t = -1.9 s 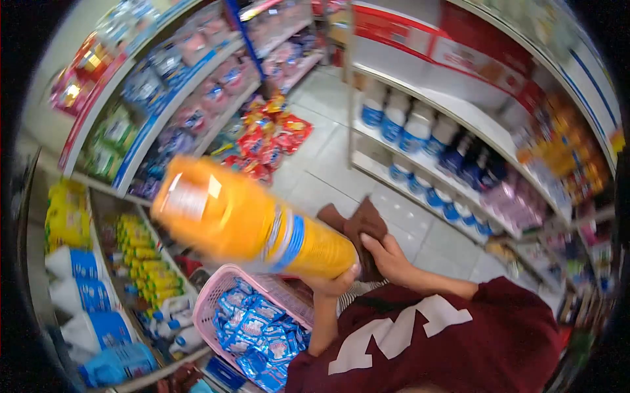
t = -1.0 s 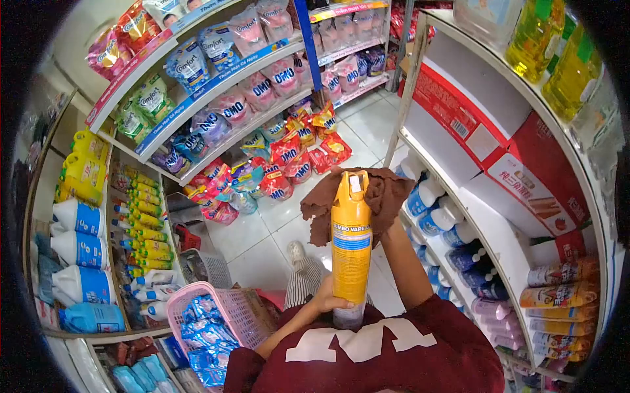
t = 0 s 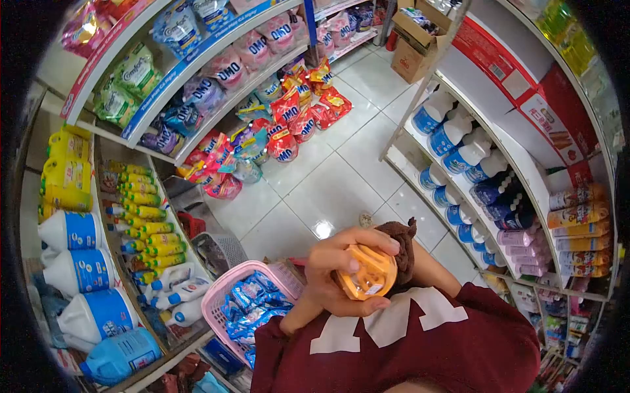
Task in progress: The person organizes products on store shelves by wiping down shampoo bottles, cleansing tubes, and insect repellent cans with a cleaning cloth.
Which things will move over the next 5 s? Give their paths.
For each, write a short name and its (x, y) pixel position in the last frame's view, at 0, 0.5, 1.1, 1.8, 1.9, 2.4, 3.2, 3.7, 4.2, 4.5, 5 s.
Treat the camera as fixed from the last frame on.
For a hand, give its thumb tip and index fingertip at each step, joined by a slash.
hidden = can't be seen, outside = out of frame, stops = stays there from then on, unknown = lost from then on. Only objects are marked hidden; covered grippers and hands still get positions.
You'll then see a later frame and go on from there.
yellow insect repellent spray can: (367, 273) (370, 282) (445, 201) (541, 173) (553, 197) (549, 262) (567, 229) (577, 216) (599, 182) (600, 198) (600, 189)
brown cleaning cloth: (402, 248) (390, 224) (452, 220) (525, 260) (529, 276) (521, 318) (532, 284) (573, 239) (551, 225) (528, 233) (507, 246)
left hand: (390, 302)/(360, 259) (406, 302)/(368, 271) (452, 230)/(438, 167) (511, 87)/(518, 91) (537, 123)/(537, 123) (547, 226)/(540, 242) (557, 202)/(551, 215) (555, 227)/(557, 206) (579, 189)/(577, 177) (578, 211)/(583, 183) (586, 206)/(588, 175)
right hand: (382, 234)/(359, 200) (376, 245)/(348, 207) (426, 237)/(431, 171) (524, 240)/(520, 228) (527, 255)/(530, 246) (524, 314)/(527, 307) (538, 273)/(538, 265) (576, 220)/(582, 221) (547, 214)/(560, 215) (532, 227)/(531, 224) (512, 245)/(511, 244)

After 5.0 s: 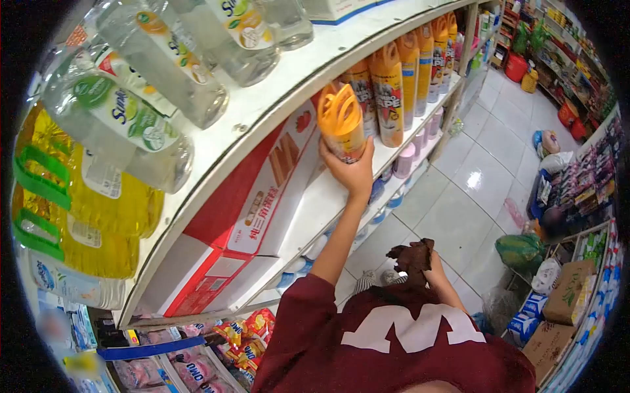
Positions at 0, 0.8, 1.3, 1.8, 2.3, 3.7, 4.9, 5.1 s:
yellow insect repellent spray can: (344, 128) (341, 109) (345, 121) (344, 124) (349, 122) (349, 122) (349, 122) hidden
brown cleaning cloth: (412, 260) (406, 261) (402, 259) (405, 257) (407, 257) (359, 224) (311, 233) (317, 230)
left hand: (369, 140)/(323, 137) (362, 119)/(324, 116) (347, 140)/(336, 128) (342, 141)/(333, 130) (339, 143)/(332, 129) (326, 307)/(325, 303) (266, 360)/(267, 356) (230, 338)/(223, 329)
right hand: (412, 256)/(411, 248) (406, 258)/(406, 253) (401, 261)/(402, 253) (405, 255)/(406, 245) (408, 252)/(405, 243) (359, 224)/(350, 210) (310, 230)/(311, 214) (315, 224)/(321, 209)

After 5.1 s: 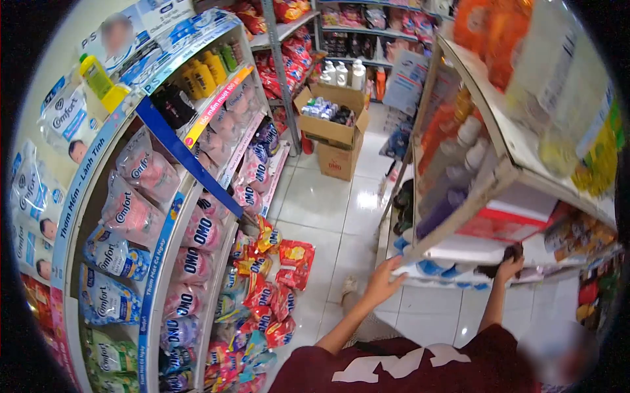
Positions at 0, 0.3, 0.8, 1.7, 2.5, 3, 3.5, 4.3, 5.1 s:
brown cleaning cloth: (506, 260) (505, 267) (419, 201) (227, 94) (189, 116) (190, 120) stops
yellow Sunsilk pump bottle: hidden hidden hidden (196, 90) (196, 90) (196, 90) (191, 83) (189, 84) (192, 73)
left hand: (403, 276)/(397, 260) (424, 254)/(419, 230) (371, 222)/(372, 219) (223, 92)/(219, 86) (184, 114)/(180, 120) stops
right hand: (512, 256)/(522, 253) (511, 262)/(509, 264) (456, 216)/(445, 217) (224, 90)/(224, 97) (205, 85)/(202, 82) (205, 84)/(204, 84) (198, 88)/(200, 86) (200, 87)/(200, 88) (212, 77)/(212, 73)

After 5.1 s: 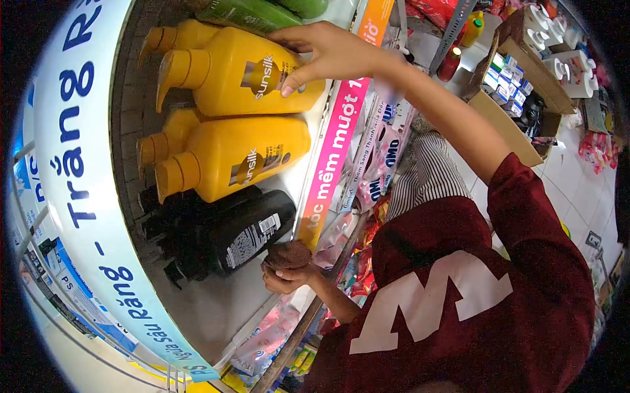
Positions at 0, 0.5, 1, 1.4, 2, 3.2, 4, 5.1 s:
brown cleaning cloth: (288, 255) (288, 255) (290, 255) (289, 255) (291, 255) (341, 146) (343, 146) (351, 148)
green Sunsilk pump bottle: (254, 16) (262, 25) (267, 25) (267, 25) (267, 25) outside (269, 9) outside
green Sunsilk pump bottle: (307, 7) (307, 7) (307, 7) (307, 7) (307, 7) (307, 7) (307, 7) outside
left hand: (276, 273)/(266, 262) (276, 272)/(264, 261) (277, 272)/(265, 263) (278, 271)/(267, 263) (277, 268)/(270, 266) (319, 151)/(315, 151) (323, 150)/(317, 152) (326, 150)/(319, 152)
right hand: (285, 92)/(268, 45) (210, 19)/(224, 8) (199, 78)/(206, 56) (206, 78)/(207, 53) outside outside outside/(195, 1) outside

